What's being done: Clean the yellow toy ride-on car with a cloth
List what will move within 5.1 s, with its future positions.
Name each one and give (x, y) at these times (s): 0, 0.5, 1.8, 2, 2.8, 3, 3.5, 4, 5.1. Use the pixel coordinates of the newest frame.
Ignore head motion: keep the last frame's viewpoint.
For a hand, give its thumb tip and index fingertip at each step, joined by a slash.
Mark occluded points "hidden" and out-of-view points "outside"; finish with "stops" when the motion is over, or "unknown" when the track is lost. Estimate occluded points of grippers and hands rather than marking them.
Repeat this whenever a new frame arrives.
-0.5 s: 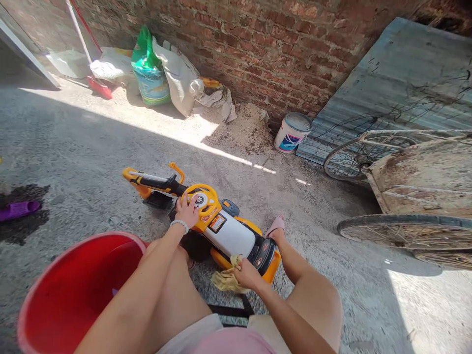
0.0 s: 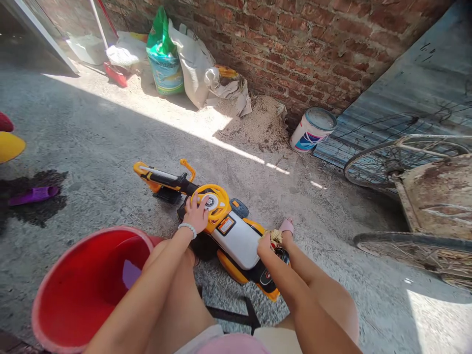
yellow toy ride-on excavator car: (226, 228) (224, 230) (225, 227) (225, 228) (220, 233) (219, 236) (221, 234) (222, 233) (229, 251)
yellowish cleaning cloth: hidden hidden (235, 244) (229, 236) (218, 195) (214, 203) (236, 198) (222, 208) (220, 220)
left hand: (206, 212)/(206, 198) (206, 211)/(206, 198) (206, 212)/(207, 198) (206, 213)/(207, 198) (204, 215)/(197, 195) (201, 218)/(199, 197) (200, 233)/(202, 208) (200, 232)/(201, 208) (209, 254)/(213, 230)

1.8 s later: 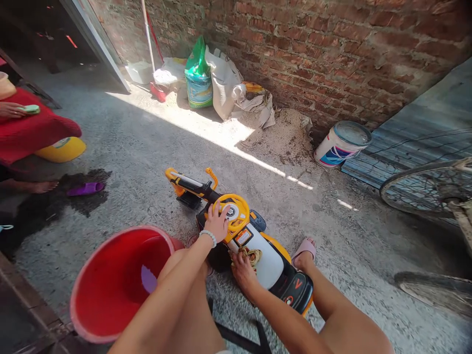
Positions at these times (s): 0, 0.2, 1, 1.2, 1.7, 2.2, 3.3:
yellow toy ride-on excavator car: (243, 239) (243, 239) (238, 245) (236, 248) (239, 246) (240, 245) (246, 266)
yellowish cleaning cloth: (251, 258) (245, 249) (240, 206) (235, 213) (257, 210) (242, 219) (239, 232)
left hand: (226, 221)/(228, 207) (225, 222)/(228, 207) (223, 223)/(218, 202) (220, 226)/(220, 205) (219, 242)/(222, 217) (219, 241)/(221, 216) (226, 265)/(231, 240)
right hand: (237, 272)/(227, 262) (233, 266)/(224, 256) (235, 224)/(235, 207) (227, 231)/(225, 219) (242, 220)/(240, 216) (243, 218)/(240, 208) (240, 240)/(236, 227)

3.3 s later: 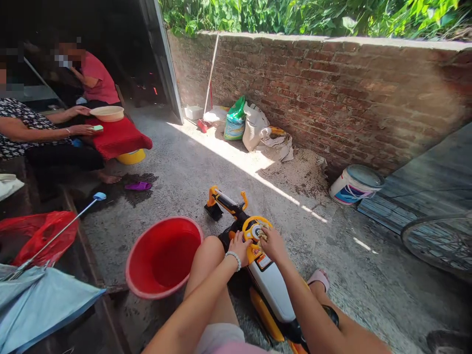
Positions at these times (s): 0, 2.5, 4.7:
yellow toy ride-on excavator car: (262, 265) (263, 257) (259, 253)
yellowish cleaning cloth: (260, 232) hidden (244, 220)
left hand: (245, 259)/(251, 241) (248, 242)/(247, 229) (230, 231)/(227, 225)

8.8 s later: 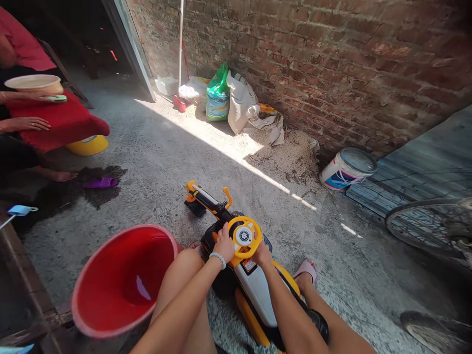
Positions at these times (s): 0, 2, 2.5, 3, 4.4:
yellowish cleaning cloth: (252, 236) (245, 237) (247, 238) (251, 237) (238, 235)
left hand: (229, 241)/(227, 224) (238, 238)/(227, 224) (235, 240)/(226, 225) (237, 239)/(225, 225) (233, 243)/(225, 222)
right hand: (251, 249)/(252, 238) (241, 255)/(240, 243) (246, 257)/(244, 245) (250, 235)/(245, 226) (239, 259)/(233, 249)

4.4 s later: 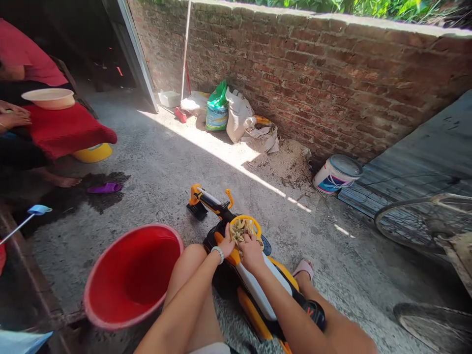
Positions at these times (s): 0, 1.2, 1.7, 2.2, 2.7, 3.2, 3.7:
yellowish cleaning cloth: (240, 231) (250, 254) (247, 263) (243, 270) (255, 252) (245, 286) (256, 254)
right hand: (242, 252)/(236, 244) (253, 266)/(252, 259) unknown

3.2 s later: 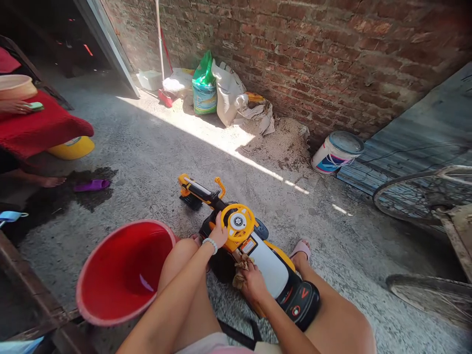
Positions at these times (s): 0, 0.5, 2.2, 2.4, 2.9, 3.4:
yellowish cleaning cloth: (241, 271) (252, 240) hidden (244, 269) (259, 287) hidden
right hand: (246, 281)/(240, 271) (250, 248)/(251, 240) unknown

